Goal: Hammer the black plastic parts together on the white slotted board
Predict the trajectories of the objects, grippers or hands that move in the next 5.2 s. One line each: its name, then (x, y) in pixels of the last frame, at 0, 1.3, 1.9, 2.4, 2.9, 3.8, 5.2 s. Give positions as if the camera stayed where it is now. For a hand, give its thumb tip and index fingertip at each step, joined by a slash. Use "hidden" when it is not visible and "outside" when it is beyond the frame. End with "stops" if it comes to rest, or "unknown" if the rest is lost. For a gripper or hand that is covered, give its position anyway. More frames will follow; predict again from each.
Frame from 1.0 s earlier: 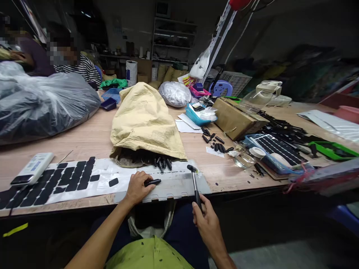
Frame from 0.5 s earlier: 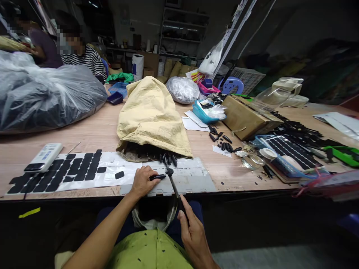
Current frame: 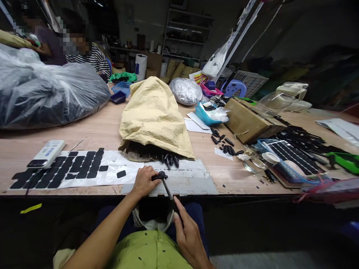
small black-handled hammer: (170, 196) (195, 188) (195, 187) (195, 187) (197, 189) (174, 194) (196, 189)
left hand: (160, 180)/(160, 177) (160, 212)/(163, 205) (143, 153)/(141, 149) (157, 175)/(157, 172) (163, 179)/(163, 175) (163, 180)/(164, 176) (163, 214)/(167, 207)
right hand: (176, 216)/(175, 198) (197, 205)/(199, 191) (197, 205)/(199, 191) (197, 205)/(199, 191) (196, 204)/(197, 192) (178, 213)/(176, 198) (201, 208)/(200, 193)

